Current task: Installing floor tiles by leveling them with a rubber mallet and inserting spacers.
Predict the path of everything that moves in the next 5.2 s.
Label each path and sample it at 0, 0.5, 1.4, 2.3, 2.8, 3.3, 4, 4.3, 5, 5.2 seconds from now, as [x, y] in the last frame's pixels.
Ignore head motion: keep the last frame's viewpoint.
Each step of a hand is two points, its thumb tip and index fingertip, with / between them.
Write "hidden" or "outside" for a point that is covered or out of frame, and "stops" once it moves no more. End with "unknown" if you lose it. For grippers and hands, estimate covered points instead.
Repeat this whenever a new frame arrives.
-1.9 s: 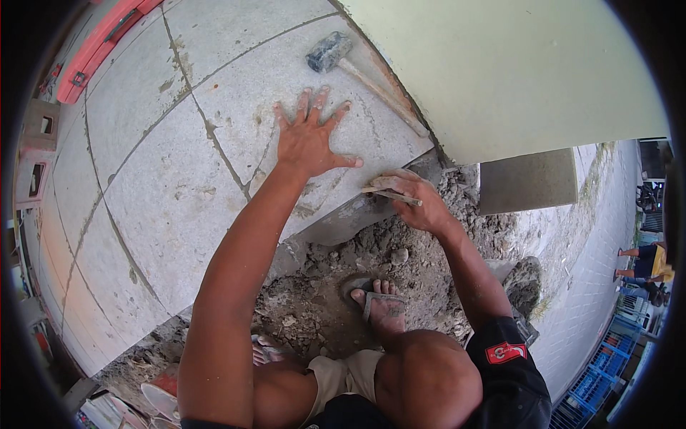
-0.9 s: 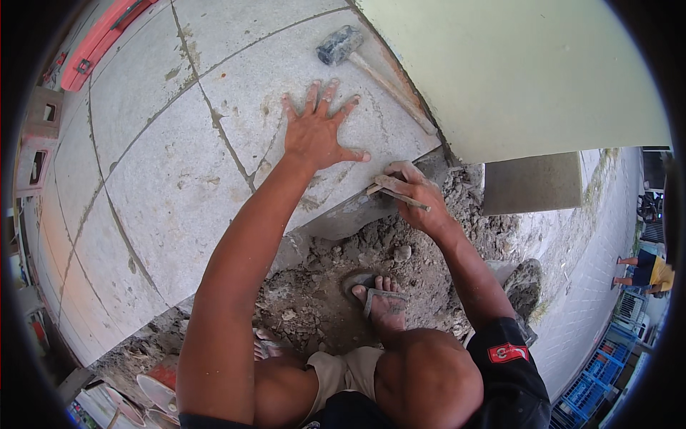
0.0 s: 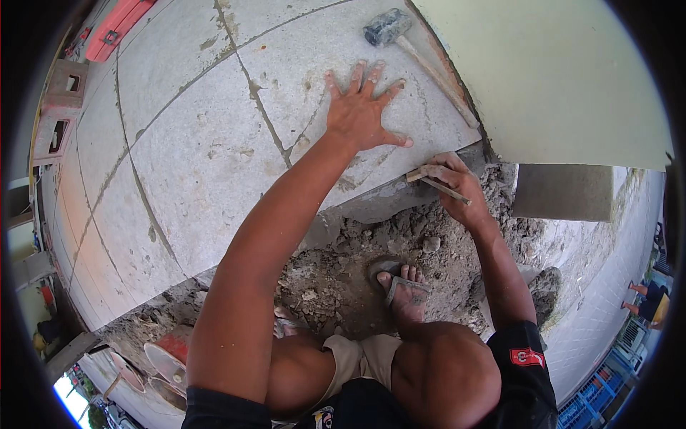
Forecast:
rubber mallet with wooden handle: [406, 45] [406, 45] [406, 45] [406, 45] [443, 83] [444, 71] [436, 68] [433, 67] [412, 53] [397, 40]
right hand: [441, 183]/[424, 170] [437, 188]/[426, 170] [413, 187]/[432, 174] [441, 106]/[452, 89] [465, 140]/[465, 126] [459, 130]/[459, 117] [456, 128]/[457, 118] [456, 121]/[452, 121] [443, 101]/[451, 96] [432, 84]/[443, 76]

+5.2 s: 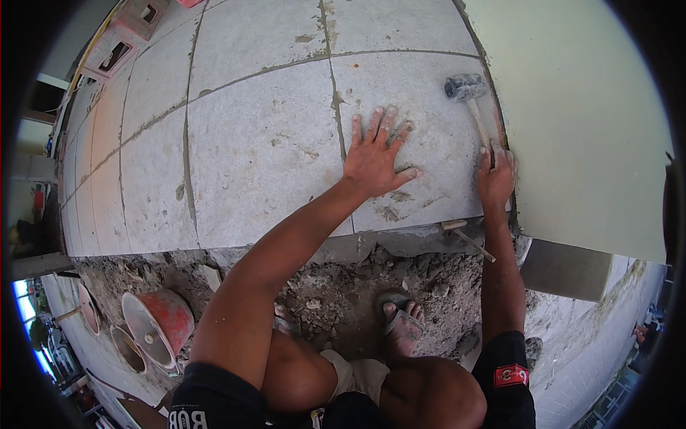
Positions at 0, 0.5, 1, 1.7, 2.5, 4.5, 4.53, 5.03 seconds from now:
rubber mallet with wooden handle: [473, 106] [474, 109] [474, 109] [474, 109] [474, 109] [295, 73] [283, 74] [286, 89]
left hand: [420, 174]/[407, 125] [332, 132]/[300, 99] [332, 126]/[299, 94] [336, 124]/[302, 93] stops
right hand: [487, 152]/[496, 148] [496, 182]/[505, 173] [498, 178]/[506, 170] [523, 215]/[524, 207] [490, 250]/[489, 245] [349, 93]/[350, 81] [333, 92]/[334, 80] [323, 108]/[329, 100]

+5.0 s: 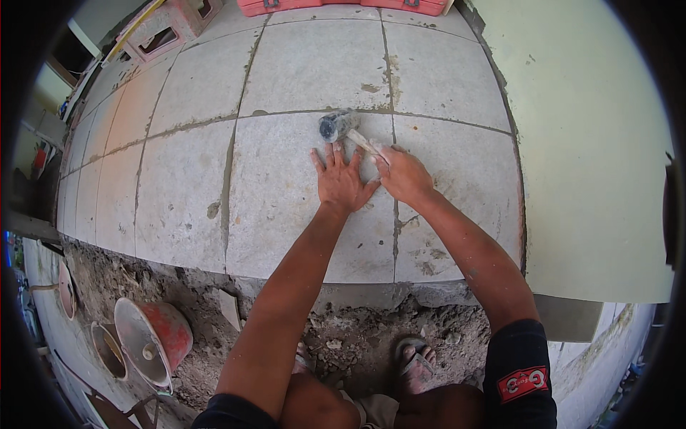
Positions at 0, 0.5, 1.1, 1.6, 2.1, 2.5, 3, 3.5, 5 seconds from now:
rubber mallet with wooden handle: [352, 134] [454, 150] [476, 164] [481, 168] stops
right hand: [379, 160]/[383, 153] [470, 179]/[474, 172] [483, 199]/[489, 188] [517, 246]/[523, 237] [509, 304]/[510, 299] [504, 301]/[506, 296] [499, 302]/[500, 297] [472, 310]/[476, 307] [447, 314]/[448, 315]

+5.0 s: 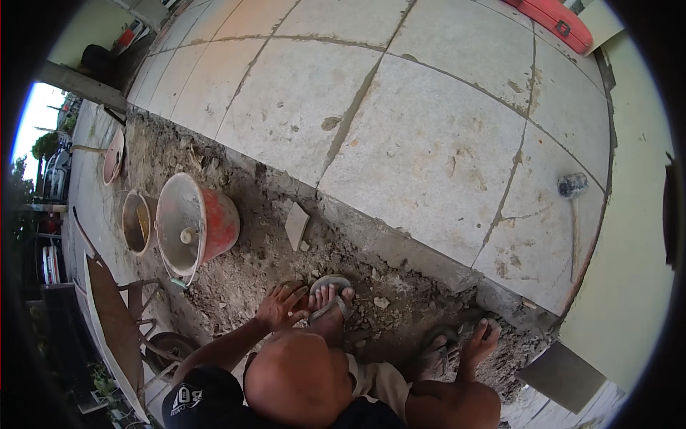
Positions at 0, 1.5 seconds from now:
left hand: [302, 311]/[299, 282] [295, 119]/[266, 96]
right hand: [485, 320]/[484, 322] [476, 307]/[475, 308]

